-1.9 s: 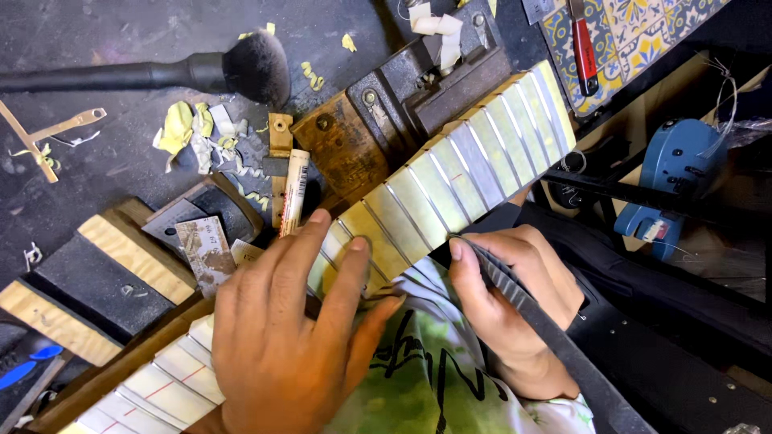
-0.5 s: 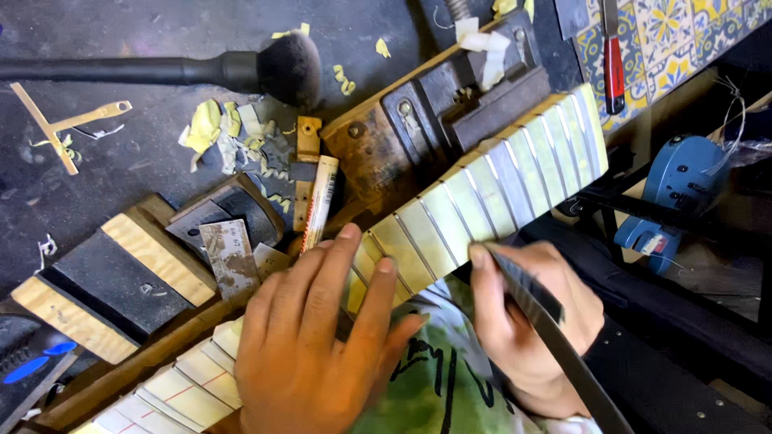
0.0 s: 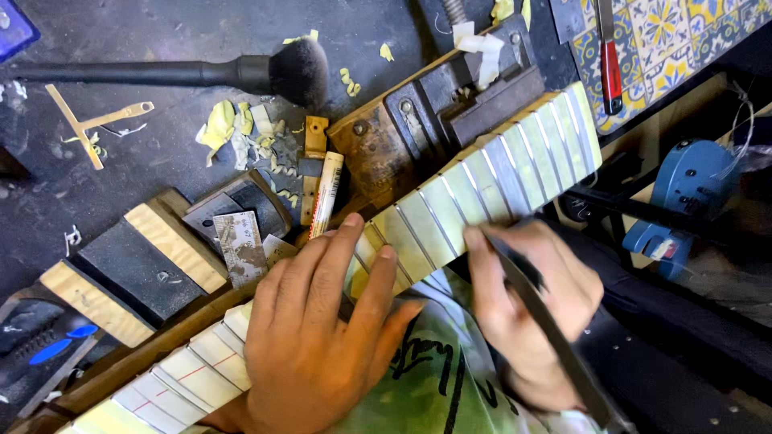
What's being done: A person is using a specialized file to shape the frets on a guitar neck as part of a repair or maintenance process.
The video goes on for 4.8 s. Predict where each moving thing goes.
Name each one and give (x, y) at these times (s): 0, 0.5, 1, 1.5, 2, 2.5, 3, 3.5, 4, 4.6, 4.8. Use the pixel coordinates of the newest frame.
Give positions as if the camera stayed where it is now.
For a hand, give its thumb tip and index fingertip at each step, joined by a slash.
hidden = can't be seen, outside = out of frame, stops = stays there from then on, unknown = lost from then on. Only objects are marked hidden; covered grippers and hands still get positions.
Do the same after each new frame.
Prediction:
long dark metal fret file: (549, 325) (505, 298) (465, 295) (548, 351) (521, 344) (495, 331) (517, 336) (555, 325) (572, 319) (441, 306) (477, 330)
right hand: (468, 232)/(478, 240) (457, 200)/(460, 203) (441, 202)/(457, 196) (494, 264)/(505, 255) (480, 259)/(488, 257) (476, 246)/(473, 228) (484, 260)/(490, 259) (477, 244)/(489, 243) (488, 243)/(491, 249) (447, 216)/(459, 223) (467, 244)/(478, 245)

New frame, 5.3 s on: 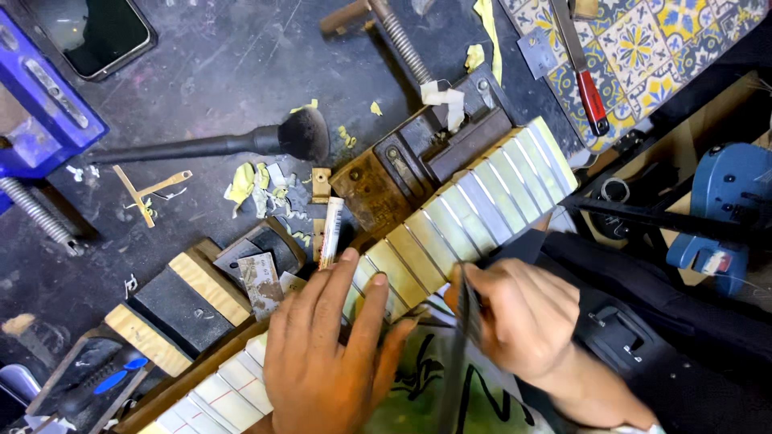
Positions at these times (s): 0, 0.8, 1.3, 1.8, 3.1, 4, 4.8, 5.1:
long dark metal fret file: (458, 347) (459, 344) (457, 345) (425, 326) (479, 350) (482, 344) (493, 338) (386, 272)
left hand: (413, 319)/(381, 280) (414, 317)/(383, 275) (413, 318)/(381, 273) (410, 337)/(367, 267) (325, 340)/(347, 265) (323, 352)/(348, 267) (333, 353)/(340, 264) (318, 333)/(343, 262)
right hand: (449, 278)/(470, 282) (451, 282)/(468, 278) (456, 270)/(466, 272) (471, 271)/(453, 250) (462, 272)/(471, 280) (464, 267)/(472, 277) (464, 264)/(464, 270) (435, 233)/(431, 217)

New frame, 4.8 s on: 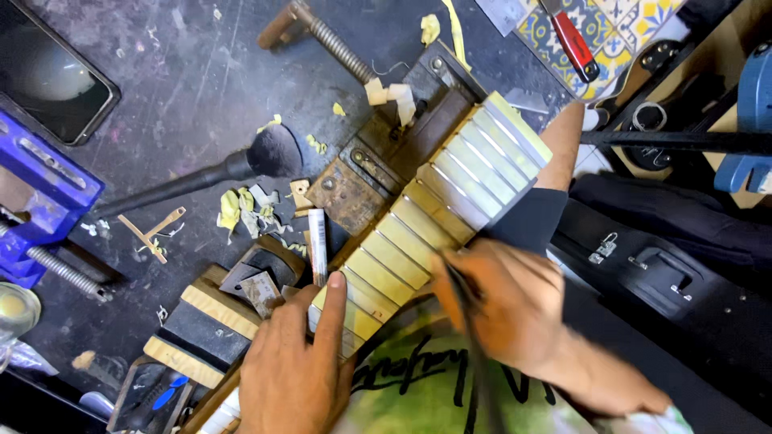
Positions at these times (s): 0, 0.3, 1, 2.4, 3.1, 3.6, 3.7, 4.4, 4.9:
long dark metal fret file: (473, 340) (367, 287) (528, 351) (476, 342) (457, 336) (478, 340) (458, 334) (485, 343) (495, 336)
left hand: (349, 354)/(334, 276) (329, 340)/(336, 274) (356, 352)/(336, 277) stops
right hand: (437, 270)/(440, 274) (410, 240)/(402, 227) (466, 274)/(472, 266) (442, 264)/(447, 256) (415, 312)/(437, 246) (442, 287)/(450, 265) (426, 286)/(440, 251) (452, 294)/(455, 262) (450, 258)/(453, 255)

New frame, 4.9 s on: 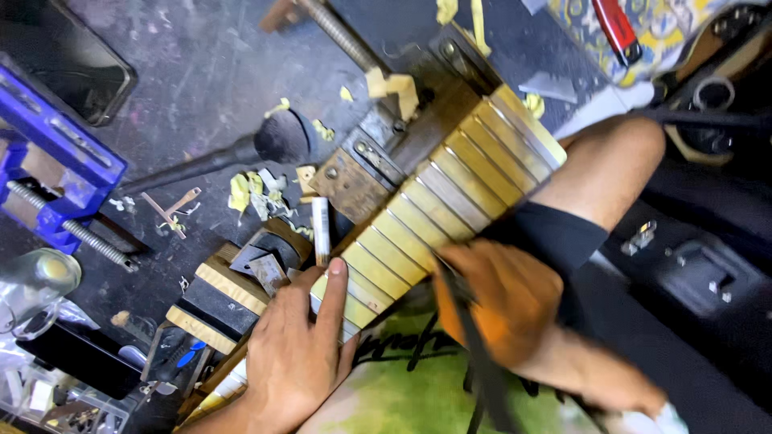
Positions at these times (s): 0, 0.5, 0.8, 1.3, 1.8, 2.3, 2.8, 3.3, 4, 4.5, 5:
long dark metal fret file: (473, 344) (540, 357) (473, 356) (296, 282) (370, 350) (402, 353) (330, 314) (329, 317) (552, 358) (554, 329) (405, 268)
right hand: (435, 260)/(440, 257) (486, 273)/(488, 270) (443, 275)/(453, 266) (384, 214)/(393, 240) (414, 253)/(410, 250) (442, 266)/(435, 267) (395, 249)/(396, 233) (382, 233)/(391, 239) (480, 273)/(488, 274) (454, 271)/(464, 262) (400, 257)/(410, 222)

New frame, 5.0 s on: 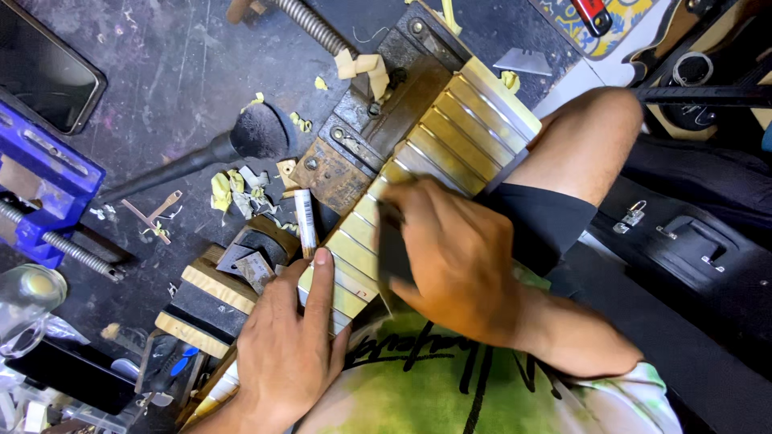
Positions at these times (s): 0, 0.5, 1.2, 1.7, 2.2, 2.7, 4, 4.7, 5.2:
long dark metal fret file: (390, 251) (405, 233) (392, 204) (356, 217) (501, 307) (516, 326) (531, 313) (505, 301) (515, 316)
right hand: (384, 241)/(390, 203) (377, 205)/(382, 198) (373, 206)/(399, 202) (376, 202)/(387, 214) (435, 260)/(444, 241) (443, 250)/(451, 247) (439, 247)/(450, 242) (422, 238)/(435, 232) (436, 247)/(448, 244)

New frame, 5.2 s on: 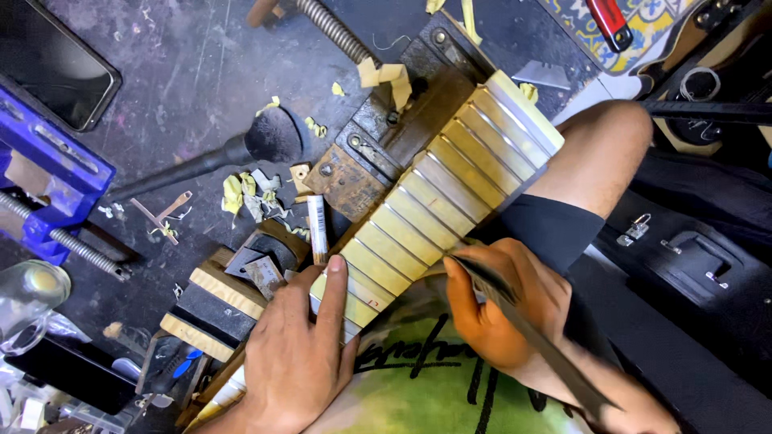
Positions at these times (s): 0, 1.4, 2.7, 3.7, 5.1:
long dark metal fret file: (528, 332) (388, 208) (548, 354) (441, 338) (402, 225)
right hand: (449, 258)/(461, 255) (399, 210)/(403, 211) (466, 271)/(471, 261) (433, 262)/(434, 254) (378, 205)/(387, 204)

